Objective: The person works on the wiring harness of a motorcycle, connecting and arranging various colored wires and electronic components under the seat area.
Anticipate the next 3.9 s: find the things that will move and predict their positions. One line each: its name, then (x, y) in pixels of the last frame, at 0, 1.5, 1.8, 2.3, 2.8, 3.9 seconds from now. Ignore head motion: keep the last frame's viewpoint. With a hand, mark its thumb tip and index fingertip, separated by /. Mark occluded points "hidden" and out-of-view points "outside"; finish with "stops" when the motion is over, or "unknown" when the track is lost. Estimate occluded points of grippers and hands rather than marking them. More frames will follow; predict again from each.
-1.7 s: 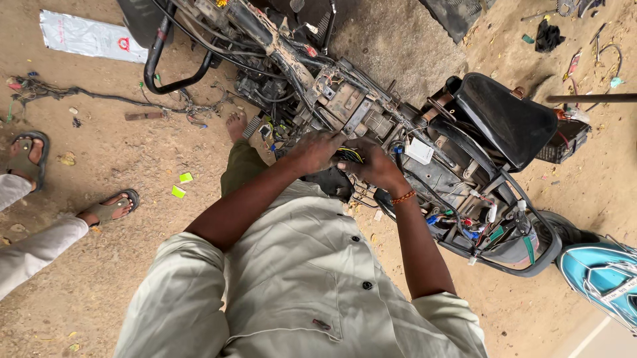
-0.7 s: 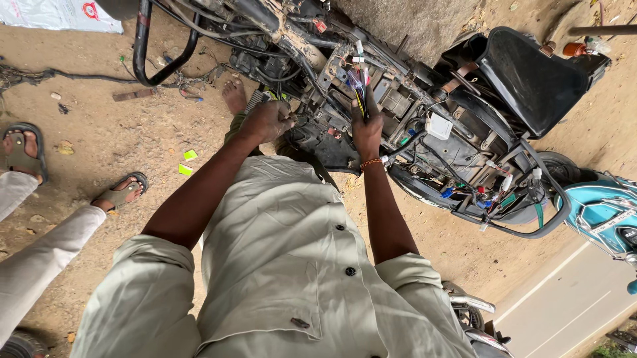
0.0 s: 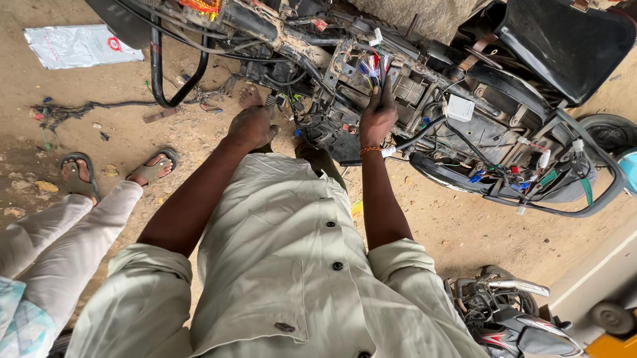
black wiring harness with colored connectors: (380, 92) (359, 92) (371, 95) (381, 100) (378, 98) (370, 94)
left hand: (279, 130)/(271, 116) (327, 107)/(325, 83) (360, 109)/(365, 79) (365, 109)/(366, 87) (358, 103)/(361, 84) (357, 97)/(346, 108)
right hand: (380, 89)/(393, 78) (360, 83)/(359, 92) (367, 98)/(364, 102) (377, 103)/(377, 100) (377, 110)/(379, 86) (371, 107)/(375, 85)

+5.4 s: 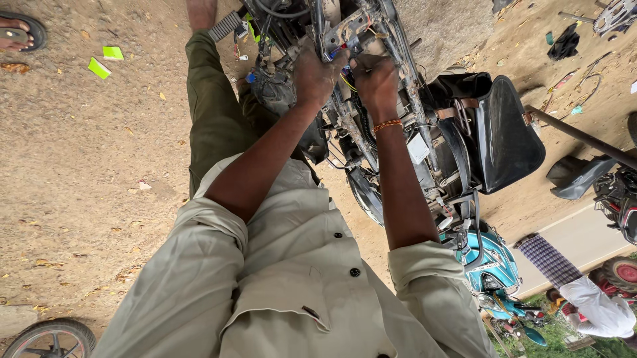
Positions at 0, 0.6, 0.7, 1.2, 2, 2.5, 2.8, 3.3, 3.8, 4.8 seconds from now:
black wiring harness with colored connectors: (352, 66) (339, 61) (338, 60) (334, 51) (349, 44) (361, 66) (358, 64) (366, 68) (358, 56) (353, 44)
left hand: (348, 52)/(334, 50) (337, 47)/(315, 36) (332, 47)/(306, 38) (324, 42)/(317, 37) (319, 29)/(324, 27) (317, 15)/(318, 23) (320, 19)/(321, 25) (316, 15)/(322, 28) (323, 23)/(330, 8) (321, 37)/(319, 20)
right hand: (356, 61)/(359, 59) (349, 57)/(346, 53) (349, 55)/(344, 54) (326, 58)/(332, 57) (345, 31)/(354, 45) (344, 31)/(347, 51) (345, 26)/(343, 41) (346, 35)/(348, 51) (352, 28)/(370, 17) (345, 46)/(348, 41)

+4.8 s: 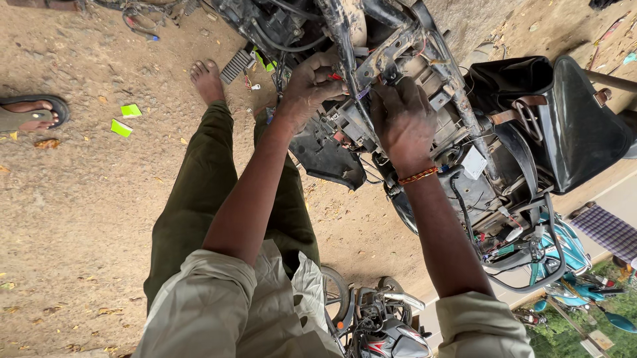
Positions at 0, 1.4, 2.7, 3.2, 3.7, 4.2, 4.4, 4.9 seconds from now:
black wiring harness with colored connectors: (383, 89) (383, 96) (390, 98) (375, 87) (371, 85) (360, 64) (368, 62) (380, 59)
left hand: (345, 85)/(341, 63) (313, 62)/(301, 46) (314, 108)/(303, 91) (195, 17)/outside outside outside outside outside
right hand: (373, 96)/(376, 89) (387, 98)/(397, 86) (386, 104)/(400, 86) (415, 136)/(429, 124) (403, 95)/(420, 79) (424, 89)/(427, 82) (422, 83)/(435, 75) (428, 93)/(439, 81)

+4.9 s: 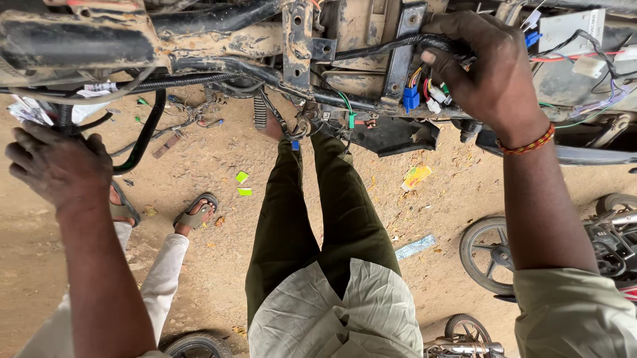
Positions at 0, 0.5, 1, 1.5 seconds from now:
left hand: (91, 140)/(35, 126) (281, 92)/(292, 91) (290, 84)/(301, 84) (304, 81)/(317, 85)
right hand: (431, 59)/(437, 37) (437, 65)/(443, 49) (432, 56)/(456, 55) (431, 44)/(442, 28)

